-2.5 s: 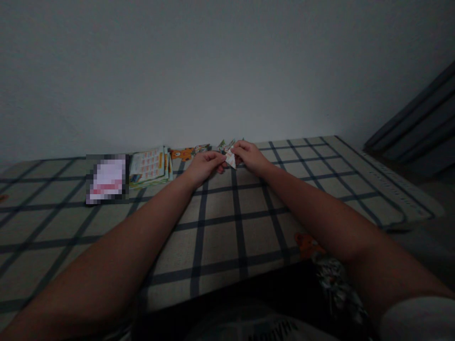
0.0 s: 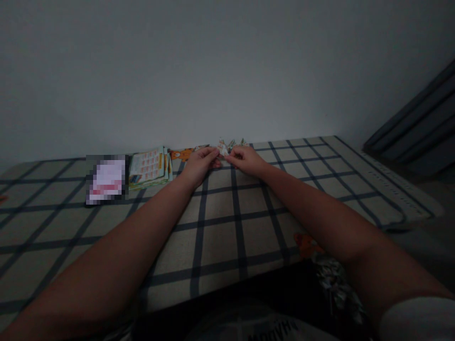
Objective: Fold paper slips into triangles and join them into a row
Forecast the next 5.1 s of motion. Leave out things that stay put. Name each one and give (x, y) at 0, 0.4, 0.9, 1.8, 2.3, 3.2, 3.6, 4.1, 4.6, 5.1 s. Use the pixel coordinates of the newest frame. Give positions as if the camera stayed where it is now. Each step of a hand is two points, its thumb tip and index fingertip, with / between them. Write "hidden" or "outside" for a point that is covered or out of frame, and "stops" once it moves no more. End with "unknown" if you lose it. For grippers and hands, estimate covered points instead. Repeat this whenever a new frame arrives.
left hand: (222, 151)/(220, 154) (226, 155)/(226, 153) (227, 157)/(225, 152) (228, 158)/(228, 153) (222, 157)/(225, 152) (226, 159)/(223, 145) (227, 156)/(227, 155) (225, 155)/(220, 153) stops
right hand: (224, 157)/(234, 163) (226, 165)/(234, 166) (221, 162)/(230, 166) (226, 155)/(223, 153) (229, 158)/(221, 151) (225, 159)/(223, 150) (224, 159)/(227, 155) (223, 158)/(228, 161) (221, 161)/(230, 167) (222, 163)/(227, 167)

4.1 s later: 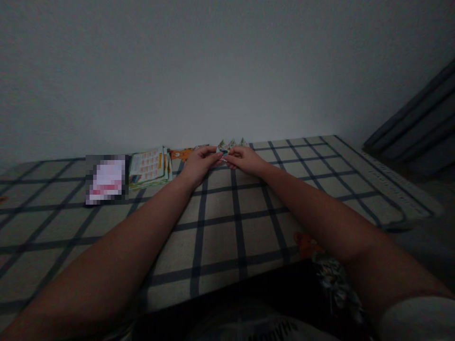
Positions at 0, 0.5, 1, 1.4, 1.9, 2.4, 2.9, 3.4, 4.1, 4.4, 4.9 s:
right hand: (223, 157)/(227, 161) (221, 161)/(229, 166) (221, 162)/(227, 167) (223, 159)/(230, 167) (226, 160)/(230, 168) (230, 158)/(231, 168) (223, 157)/(231, 170) (223, 158)/(230, 169) (223, 158)/(228, 166) (225, 154)/(224, 154) (224, 154)/(226, 155)

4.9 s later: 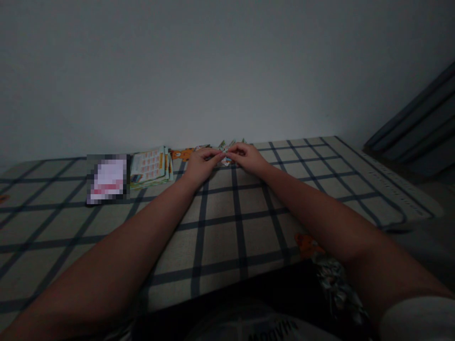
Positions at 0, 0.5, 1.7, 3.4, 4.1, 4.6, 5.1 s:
left hand: (225, 155)/(225, 156) (222, 150)/(221, 151) (224, 154)/(212, 146) (226, 155)/(221, 146) (225, 155)/(219, 146) (223, 151)/(221, 158) unknown
right hand: (225, 154)/(227, 155) (226, 151)/(228, 151) (232, 146)/(237, 147) (225, 152)/(229, 150) (224, 155)/(226, 157) (223, 156)/(229, 159) (224, 157)/(231, 159)

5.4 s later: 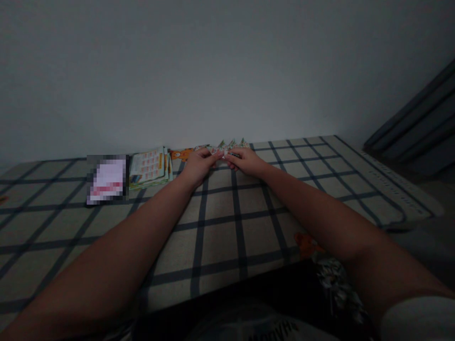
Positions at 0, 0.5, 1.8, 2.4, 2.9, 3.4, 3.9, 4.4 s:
left hand: (224, 152)/(219, 161) (224, 153)/(221, 161) (225, 151)/(220, 161) (218, 144)/(218, 156) (220, 146)/(220, 151) (221, 156)/(226, 155) (223, 160)/(222, 167) unknown

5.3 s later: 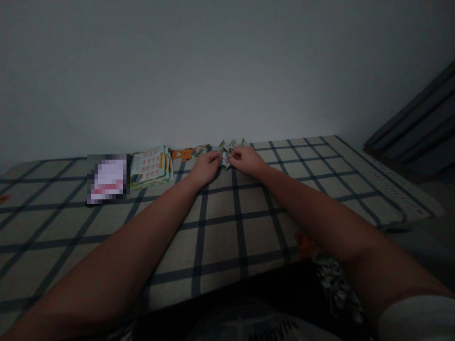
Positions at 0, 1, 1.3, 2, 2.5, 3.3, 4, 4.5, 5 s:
folded printed paper piece: (225, 159) (227, 160) (226, 161) (227, 161) (227, 161) (222, 154) (241, 136) (256, 145) (254, 144)
left hand: (223, 158)/(223, 166) (225, 160)/(228, 164) (224, 161)/(226, 165) (224, 161)/(226, 166) (224, 161)/(226, 166) (217, 157)/(218, 153) (218, 156)/(221, 151) stops
right hand: (230, 159)/(234, 162) (229, 162)/(233, 164) (228, 162)/(232, 164) (228, 161)/(231, 163) (228, 161)/(230, 164) (226, 156)/(231, 157) (245, 142)/(246, 141) (258, 149)/(259, 147) (258, 150)/(258, 147)

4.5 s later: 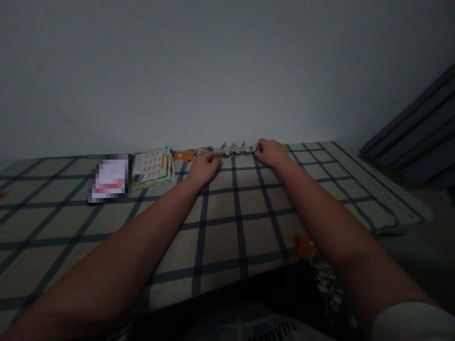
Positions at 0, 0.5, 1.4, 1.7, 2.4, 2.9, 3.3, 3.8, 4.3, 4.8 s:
flat printed paper slip: (151, 166) (151, 166) (151, 166) (151, 166) (151, 166) (151, 166) (156, 164) (176, 132) (222, 138) (229, 149)
left hand: (220, 161)/(223, 157) (220, 160)/(223, 157) (230, 165)/(233, 161) (228, 162)/(230, 157) (179, 166)/(182, 159) (163, 185)/(164, 171) (161, 178)/(165, 166) (183, 145)/(196, 156) (212, 142)/(218, 141) (220, 154)/(220, 157)
right hand: (258, 152)/(259, 151) (258, 154)/(258, 151) (256, 154)/(257, 149) (246, 149)/(248, 147) (183, 168)/(182, 165) (166, 181)/(165, 172) (164, 171)/(165, 172) (198, 135)/(194, 139) (237, 145)/(231, 143) (241, 145)/(242, 143)

